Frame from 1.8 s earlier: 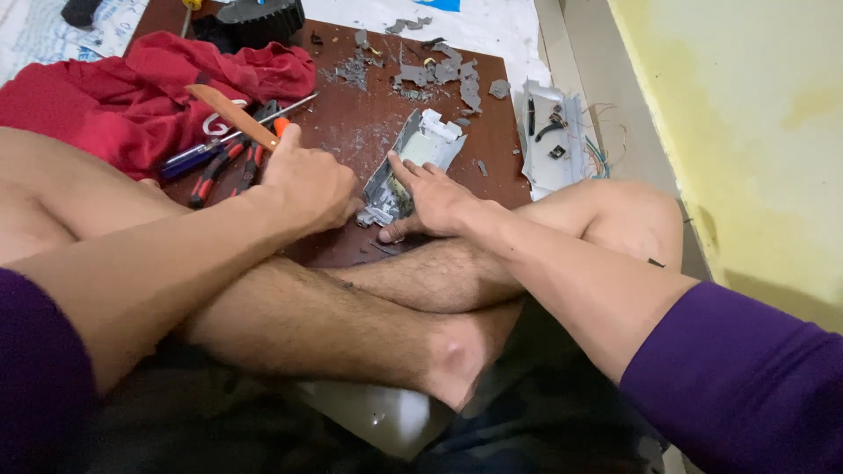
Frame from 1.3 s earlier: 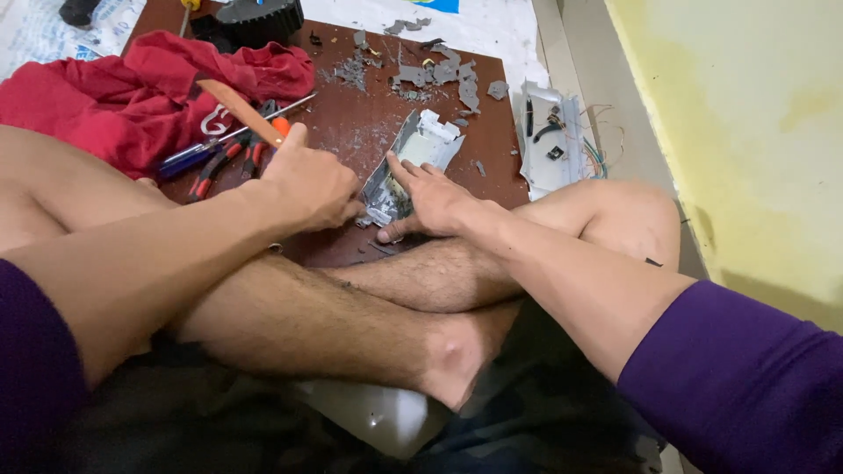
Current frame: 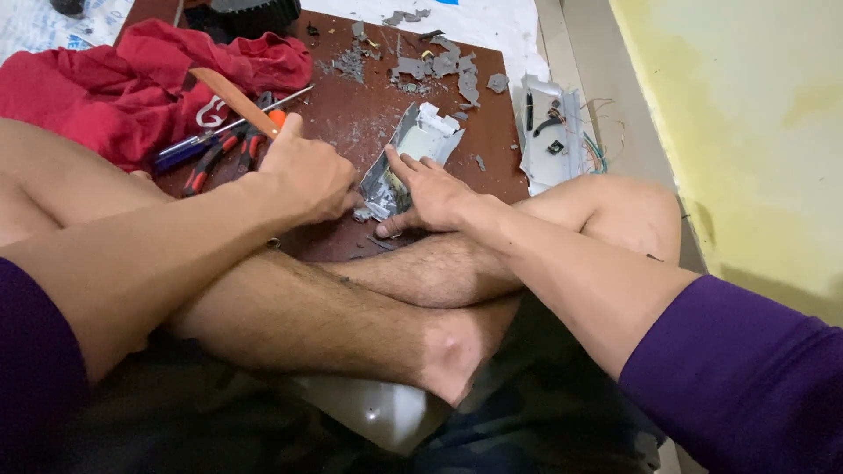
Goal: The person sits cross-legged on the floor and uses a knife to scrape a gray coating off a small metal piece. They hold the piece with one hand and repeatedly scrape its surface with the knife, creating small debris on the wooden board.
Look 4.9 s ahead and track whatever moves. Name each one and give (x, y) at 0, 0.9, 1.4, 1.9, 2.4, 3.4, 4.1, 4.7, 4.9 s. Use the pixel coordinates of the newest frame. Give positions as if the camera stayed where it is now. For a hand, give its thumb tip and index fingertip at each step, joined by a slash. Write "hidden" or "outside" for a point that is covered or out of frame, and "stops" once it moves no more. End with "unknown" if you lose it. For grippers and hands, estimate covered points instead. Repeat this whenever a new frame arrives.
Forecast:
knife with wooden handle: (250, 111) (253, 114) (254, 117) (248, 119) (257, 119) (198, 170) (211, 166) (226, 151) (227, 153)
metal casing piece with gray coating: (411, 154) (412, 153) (411, 154) (411, 155) (413, 153) (419, 174) (395, 178) stops
left hand: (348, 196)/(332, 188) (353, 198)/(332, 190) (354, 200)/(336, 190) (346, 195)/(331, 187) (357, 201)/(339, 194) (326, 158)/(320, 167) (321, 169)/(308, 171) (311, 165)/(313, 167) (308, 163)/(311, 172)
right hand: (374, 235)/(390, 147) (376, 236)/(392, 147) (374, 235)/(393, 146) (375, 238)/(393, 147) (373, 236)/(392, 147) (463, 184)/(398, 131) (369, 212)/(396, 152) stops

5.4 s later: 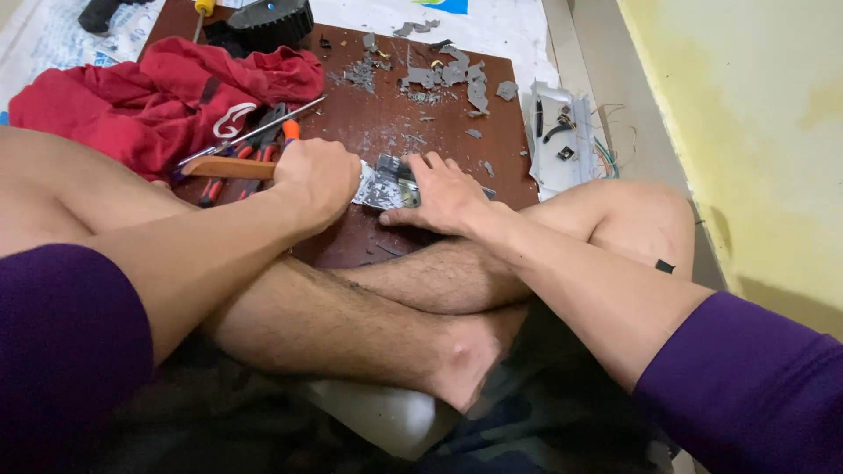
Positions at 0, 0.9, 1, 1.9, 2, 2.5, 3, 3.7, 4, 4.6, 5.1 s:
knife with wooden handle: (249, 170) (241, 165) (247, 166) (246, 177) (240, 173) (228, 166) (223, 126) (245, 126) (242, 120) (237, 123) (236, 127)
metal casing piece with gray coating: (410, 191) (408, 191) (409, 191) (407, 193) (406, 192) (406, 190) (410, 204) stops
left hand: (326, 178)/(330, 184) (318, 169)/(320, 169) (320, 174)/(322, 177) (327, 177)/(329, 182) (315, 173)/(315, 171) (326, 186)/(321, 182) (328, 181)/(317, 184) (336, 201)/(323, 199) (329, 192)/(319, 192) (321, 185)/(314, 190) (319, 187)/(317, 191)
right hand: (380, 216)/(406, 162) (378, 218)/(405, 163) (380, 219)/(406, 163) (377, 221)/(404, 164) (378, 220)/(404, 165) (374, 219)/(401, 161) (383, 242)/(397, 174) (386, 241)/(398, 178) stops

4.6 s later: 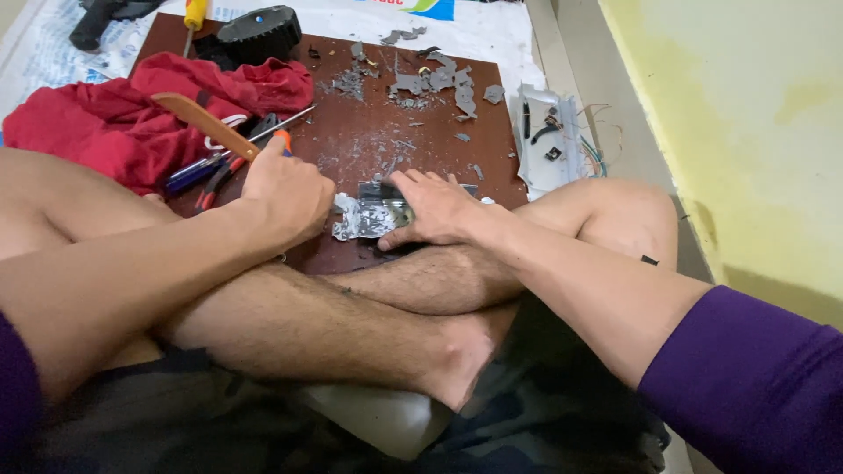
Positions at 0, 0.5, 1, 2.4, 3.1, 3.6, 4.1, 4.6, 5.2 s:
knife with wooden handle: (227, 136) (226, 140) (222, 145) (223, 154) (236, 159) (244, 160) (254, 103) stops
left hand: (312, 194)/(306, 198) (310, 196)/(309, 200) (310, 195)/(306, 197) (305, 197)/(307, 203) (319, 194)/(320, 196) (329, 200)/(324, 199) (340, 181)/(323, 179) (332, 187)/(314, 183) (337, 177)/(313, 177)

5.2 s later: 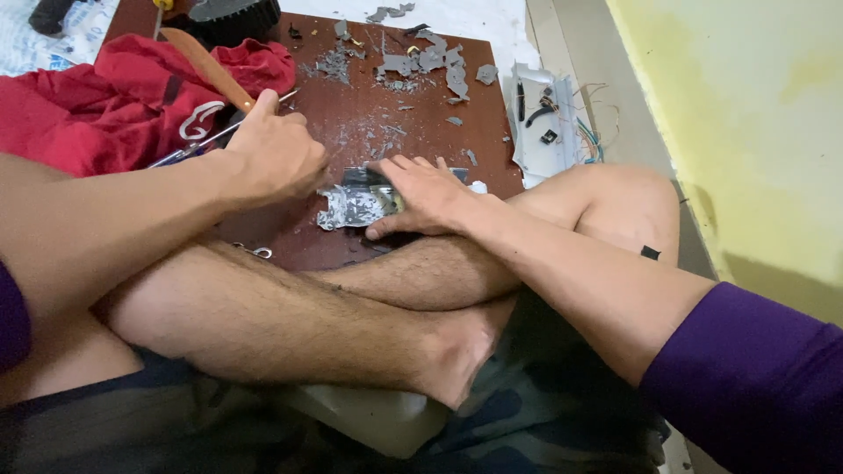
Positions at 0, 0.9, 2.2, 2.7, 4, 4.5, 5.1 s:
knife with wooden handle: (227, 83) (225, 96) (211, 93) (218, 90) (210, 93) (166, 104) (161, 185)
metal casing piece with gray coating: (387, 199) (385, 198) (386, 198) (386, 198) (385, 196) (393, 163) (388, 129)
left hand: (323, 166)/(298, 166) (309, 176)/(292, 177) (318, 172)/(284, 169) (301, 163)/(285, 165) (299, 168)/(286, 165) (303, 149)/(283, 153) (303, 131)/(297, 132)
right hand: (365, 237)/(367, 167) (360, 237)/(373, 171) (368, 239)/(371, 163) (368, 238)/(371, 163) (363, 234)/(371, 163) (363, 192)/(392, 138) (426, 129)/(431, 130)

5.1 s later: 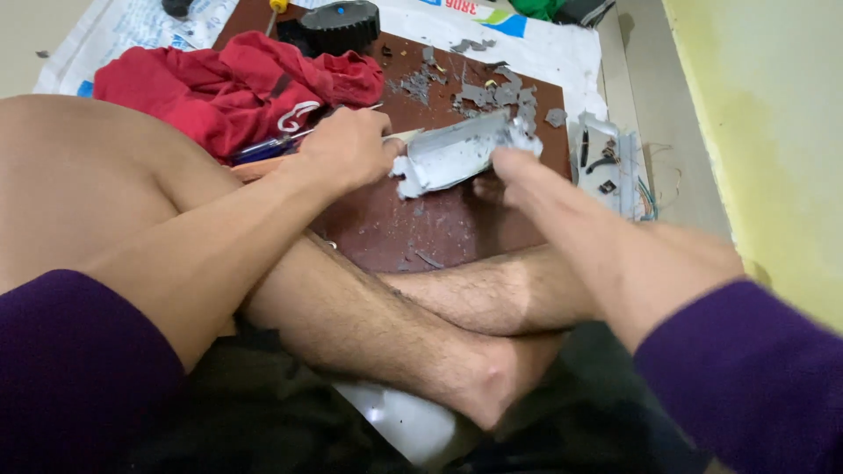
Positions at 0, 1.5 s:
knife with wooden handle: (266, 167) (380, 166)
metal casing piece with gray coating: (458, 151) (386, 188)
left hand: (395, 142)/(387, 142) (462, 222)/(444, 214)
right hand: (496, 158)/(498, 160) (499, 249)/(491, 213)

